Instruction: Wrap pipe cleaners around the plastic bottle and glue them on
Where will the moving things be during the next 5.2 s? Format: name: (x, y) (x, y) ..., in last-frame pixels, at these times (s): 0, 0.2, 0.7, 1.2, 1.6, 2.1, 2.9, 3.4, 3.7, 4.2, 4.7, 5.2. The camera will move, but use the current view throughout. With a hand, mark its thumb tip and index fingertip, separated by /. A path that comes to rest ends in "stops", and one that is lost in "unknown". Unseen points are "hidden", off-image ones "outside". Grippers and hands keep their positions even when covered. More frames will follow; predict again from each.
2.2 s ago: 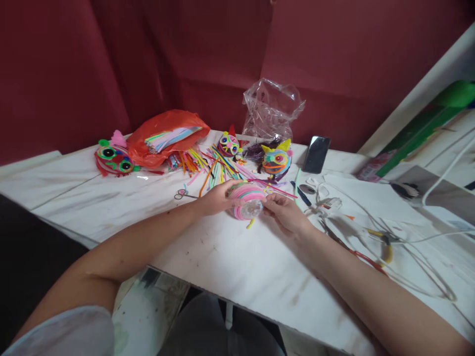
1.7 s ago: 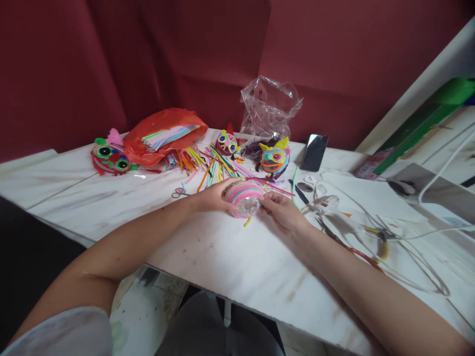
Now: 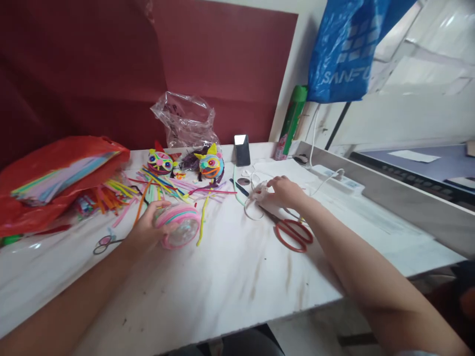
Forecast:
white hot glue gun: (266, 198) (266, 199) (249, 190) (227, 223) (224, 224) (224, 224) (224, 223) (223, 224) (223, 224) (232, 219) (261, 196) (257, 203)
right hand: (264, 196)/(267, 192) (263, 203)/(268, 198) (249, 201)/(242, 207) (229, 236)/(225, 242) (230, 236)/(227, 244) (230, 235)/(226, 242) (230, 235)/(226, 242) (229, 237)/(225, 244) (229, 236)/(226, 244) (233, 230)/(231, 236) (259, 200)/(265, 196) (224, 205)/(224, 196)

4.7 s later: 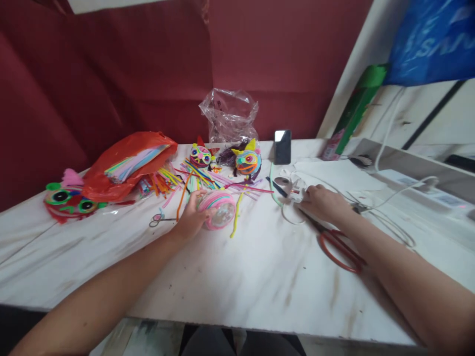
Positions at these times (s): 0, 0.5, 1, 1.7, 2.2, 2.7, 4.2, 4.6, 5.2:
plastic bottle wrapped in pink and teal pipe cleaners: (217, 210) (217, 211) (219, 212) (219, 214) (218, 214) (207, 204) hidden (224, 287) (219, 263)
magenta pipe cleaner: (249, 188) (249, 188) (249, 188) (249, 188) (249, 188) (237, 189) (241, 187) (235, 185) (239, 184)
left hand: (215, 208)/(207, 194) (216, 210)/(208, 196) (220, 216)/(211, 196) (220, 217)/(211, 196) (217, 215)/(210, 195) (199, 198)/(200, 191) unknown
right hand: (300, 200)/(307, 197) (262, 201)/(261, 191) (228, 212)/(227, 199) (227, 213)/(227, 201) (235, 201)/(235, 195) (251, 197)/(247, 196) (254, 185)/(258, 197) (253, 185)/(257, 197) (261, 173)/(268, 180)

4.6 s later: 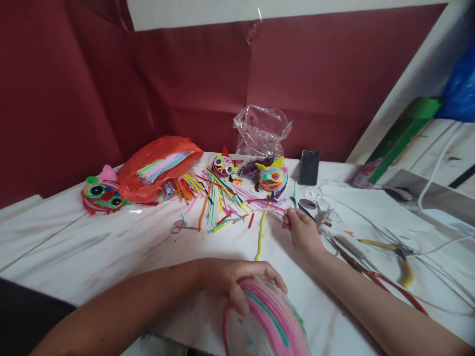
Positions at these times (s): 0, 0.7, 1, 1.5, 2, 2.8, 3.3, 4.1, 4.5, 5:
plastic bottle wrapped in pink and teal pipe cleaners: (263, 321) (253, 290) (254, 292) (254, 293) (259, 299) (264, 297) (251, 238) (253, 248) (255, 252) (252, 254)
magenta pipe cleaner: (269, 204) (267, 199) (262, 201) (258, 202) (245, 203) hidden hidden hidden hidden hidden
left hand: (243, 333)/(281, 294) (239, 309)/(275, 286) (241, 313)/(275, 289) (243, 315)/(275, 289) (249, 306)/(278, 286) (249, 280)/(268, 258) (243, 229)/(249, 217) (246, 240)/(249, 224) (247, 246)/(252, 227) (246, 249)/(254, 229)
right hand: (286, 205)/(288, 218) (299, 194)/(303, 202) (291, 202)/(296, 206) (287, 206)/(291, 211) (279, 214)/(280, 217) (238, 209)/(239, 211) (236, 195)/(239, 198) (237, 194)/(240, 197) (240, 186)/(239, 189) (241, 190)/(241, 192)

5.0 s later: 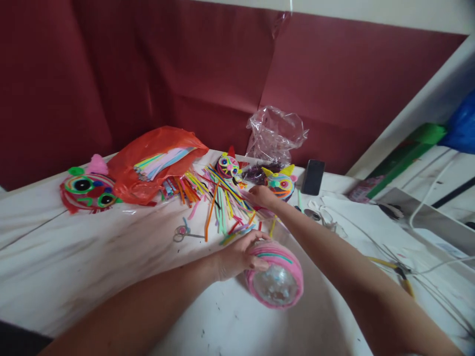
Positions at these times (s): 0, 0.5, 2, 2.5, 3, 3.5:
plastic bottle wrapped in pink and teal pipe cleaners: (273, 274) (273, 272) (263, 243) (262, 246) stops
left hand: (269, 270)/(271, 244) (268, 270)/(270, 243) (260, 239)/(253, 221) (264, 248)/(255, 224) stops
right hand: (248, 194)/(246, 197) (250, 188)/(245, 188) (296, 207)/(294, 211) (290, 249)/(284, 255) (287, 250)/(279, 254) (285, 255)/(276, 254)

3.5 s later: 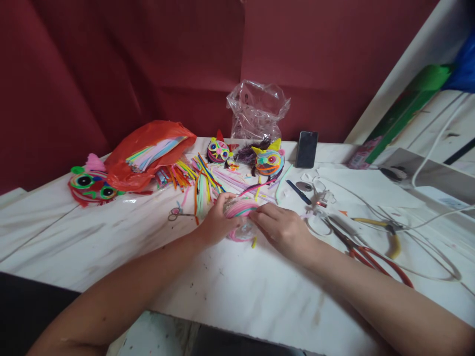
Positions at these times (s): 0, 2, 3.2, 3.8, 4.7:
right hand: (255, 219)/(250, 220) (258, 209)/(257, 212) (258, 210)/(258, 216) stops

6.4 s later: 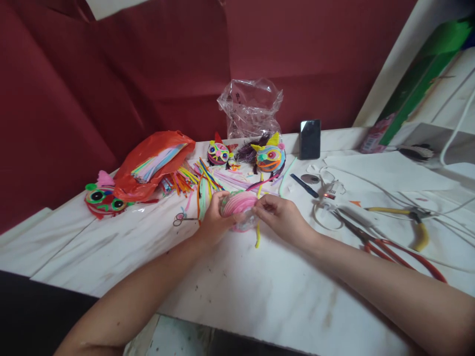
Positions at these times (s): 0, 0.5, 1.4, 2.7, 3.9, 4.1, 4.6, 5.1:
plastic bottle wrapped in pink and teal pipe cleaners: (240, 210) (240, 211) (240, 212) (239, 212) (230, 202) (231, 200) (227, 198) (228, 198)
left hand: (242, 213)/(229, 195) (244, 217)/(231, 195) (245, 217)/(232, 195) (243, 217)/(230, 196) (227, 197)/(222, 192) (223, 194)/(219, 190) stops
right hand: (255, 209)/(258, 215) (256, 210)/(259, 216) (255, 214)/(257, 220) (254, 214)/(260, 216) (377, 116)/(366, 137) (352, 162)/(349, 166) (339, 201)/(345, 201) (339, 203)/(350, 200)

